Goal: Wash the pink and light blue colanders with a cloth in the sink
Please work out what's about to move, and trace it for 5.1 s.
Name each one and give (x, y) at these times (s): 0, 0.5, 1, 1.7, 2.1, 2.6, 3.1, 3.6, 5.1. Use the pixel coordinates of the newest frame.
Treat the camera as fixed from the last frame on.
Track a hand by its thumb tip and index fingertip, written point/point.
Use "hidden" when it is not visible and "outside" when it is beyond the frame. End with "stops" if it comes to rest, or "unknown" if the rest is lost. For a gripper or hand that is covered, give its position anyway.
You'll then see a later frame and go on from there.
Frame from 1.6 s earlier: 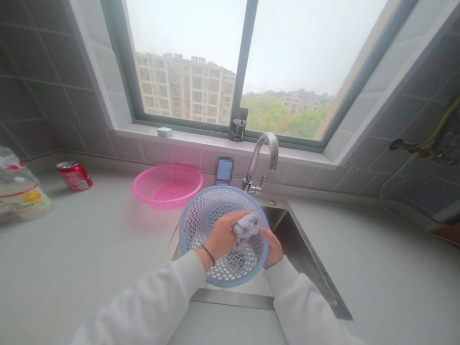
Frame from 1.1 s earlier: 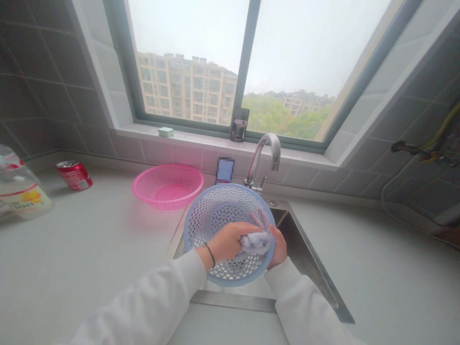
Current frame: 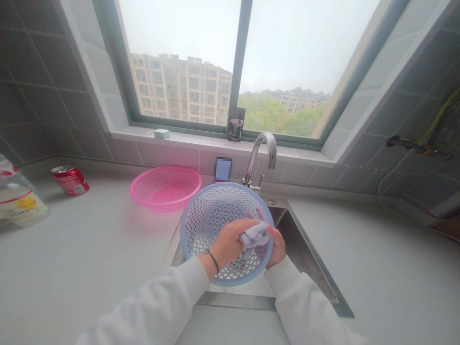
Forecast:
light blue colander: (227, 234) (222, 238) (220, 240) (224, 235) (226, 233) stops
pale gray cloth: (254, 236) (247, 226) (242, 222) (251, 233) (253, 235) stops
left hand: (248, 233)/(260, 224) (244, 227)/(253, 214) (241, 223)/(248, 210) (243, 233)/(255, 221) (247, 235)/(258, 223) (248, 235)/(258, 223) (246, 234)/(259, 224) (248, 236)/(261, 226) (245, 236)/(263, 229)

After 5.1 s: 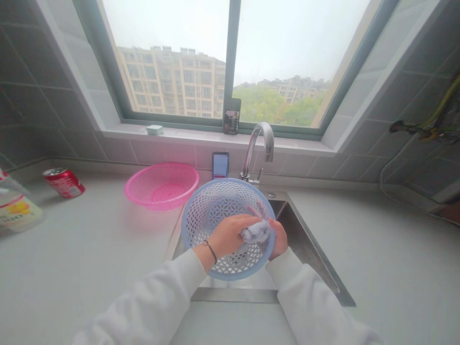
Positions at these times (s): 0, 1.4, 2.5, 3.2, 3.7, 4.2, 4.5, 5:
light blue colander: (228, 229) (230, 228) (236, 247) (232, 227) (226, 227) (223, 229) (222, 233) (226, 227)
pale gray cloth: (256, 232) (258, 237) (245, 232) (255, 242) (252, 230) (249, 223) (246, 219) (252, 227)
left hand: (245, 231)/(263, 223) (250, 236)/(267, 230) (235, 230)/(253, 223) (248, 241)/(263, 235) (245, 232)/(259, 221) (244, 226)/(254, 214) (242, 223)/(252, 210) (246, 228)/(259, 217)
right hand: (268, 216)/(257, 207) (271, 217)/(258, 207) (254, 234)/(243, 212) (268, 214)/(260, 204) (261, 215)/(255, 206) (260, 215)/(253, 206) (259, 218)/(252, 208) (263, 217)/(257, 206)

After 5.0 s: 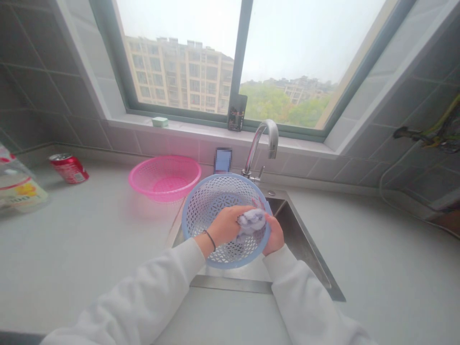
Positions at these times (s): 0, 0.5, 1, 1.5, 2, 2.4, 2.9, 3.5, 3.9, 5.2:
light blue colander: (226, 220) (234, 218) (226, 221) (223, 221) (230, 236) (231, 233) (229, 216) (235, 221) (223, 228) (235, 224)
pale gray cloth: (252, 221) (257, 233) (253, 221) (247, 211) (252, 231) (246, 218) (252, 220) (259, 235) (248, 217) (256, 242)
left hand: (246, 222)/(258, 212) (245, 232)/(264, 229) (242, 221)/(258, 212) (241, 217)/(255, 207) (242, 228)/(261, 226) (240, 221)/(252, 210) (248, 221)/(256, 211) (253, 233)/(265, 227) (247, 220)/(255, 208) (245, 240)/(264, 238)
right hand: (263, 212)/(257, 202) (271, 210)/(265, 199) (265, 210)/(258, 201) (261, 211)/(255, 200) (274, 202)/(259, 210) (254, 216)/(254, 201) (261, 213)/(259, 198) (273, 210)/(263, 201) (262, 212)/(255, 202) (272, 209)/(268, 201)

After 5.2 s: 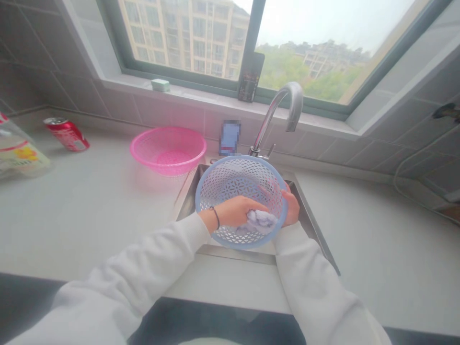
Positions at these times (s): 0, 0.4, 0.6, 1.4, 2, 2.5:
light blue colander: (241, 202) (238, 219) (238, 213) (230, 204) stops
pale gray cloth: (261, 220) (256, 214) (254, 201) (246, 187) (256, 199) (257, 195)
left hand: (250, 218)/(270, 218) (246, 210)/(266, 208) (245, 202)/(259, 192) (247, 192)/(253, 179) (252, 199)/(263, 189) (251, 199)/(264, 190)
right hand: (281, 189)/(277, 182) (274, 183)/(256, 190) (265, 194)/(255, 183) (261, 198)/(255, 180) (269, 195)/(263, 181) (272, 196)/(265, 182)

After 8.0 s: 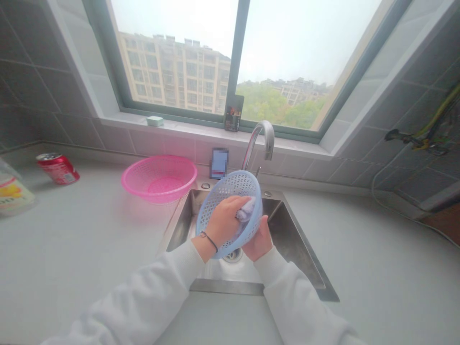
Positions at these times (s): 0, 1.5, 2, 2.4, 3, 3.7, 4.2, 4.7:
pale gray cloth: (246, 210) (247, 224) (246, 213) (244, 206) (230, 199) (241, 206) (230, 198) (221, 194)
left hand: (238, 214)/(251, 200) (245, 220)/(256, 213) (245, 220)/(248, 219) (232, 209)/(246, 195) (222, 204)/(233, 189) (230, 211)/(243, 198) (222, 205)/(233, 191) (214, 199)/(222, 184)
right hand: (265, 213)/(242, 204) (267, 218)/(257, 199) (244, 223)/(258, 195) (255, 224)/(260, 197) (249, 233)/(254, 201) (253, 230)/(259, 201) (252, 229)/(257, 201) (250, 233)/(255, 202)

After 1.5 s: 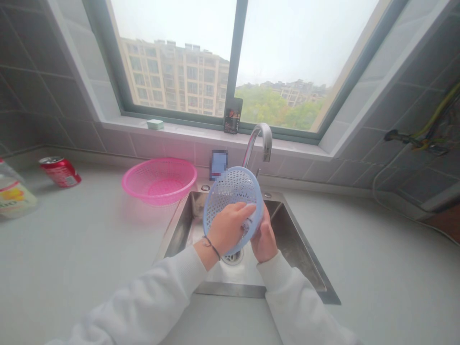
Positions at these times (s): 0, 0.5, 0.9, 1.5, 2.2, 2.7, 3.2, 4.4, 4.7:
light blue colander: (234, 210) (232, 216) (230, 214) (224, 216) (227, 214) (226, 215) (224, 217) (225, 218) (229, 215)
pale gray cloth: (247, 225) (245, 215) (243, 208) (230, 201) (241, 208) (229, 199) (221, 195) (244, 220) (221, 207)
left hand: (244, 222)/(255, 214) (245, 222)/(248, 221) (232, 210)/(245, 196) (222, 206)/(233, 191) (230, 212)/(243, 199) (221, 206)/(233, 192) (213, 201)/(222, 185) (241, 230)/(243, 215) (221, 209)/(222, 198)
right hand: (266, 219)/(257, 200) (244, 224)/(257, 196) (254, 225)/(260, 199) (248, 235)/(253, 202) (252, 232)/(258, 202) (252, 231)/(256, 202) (249, 234)/(255, 203) (252, 230)/(253, 203) (258, 226)/(259, 203)

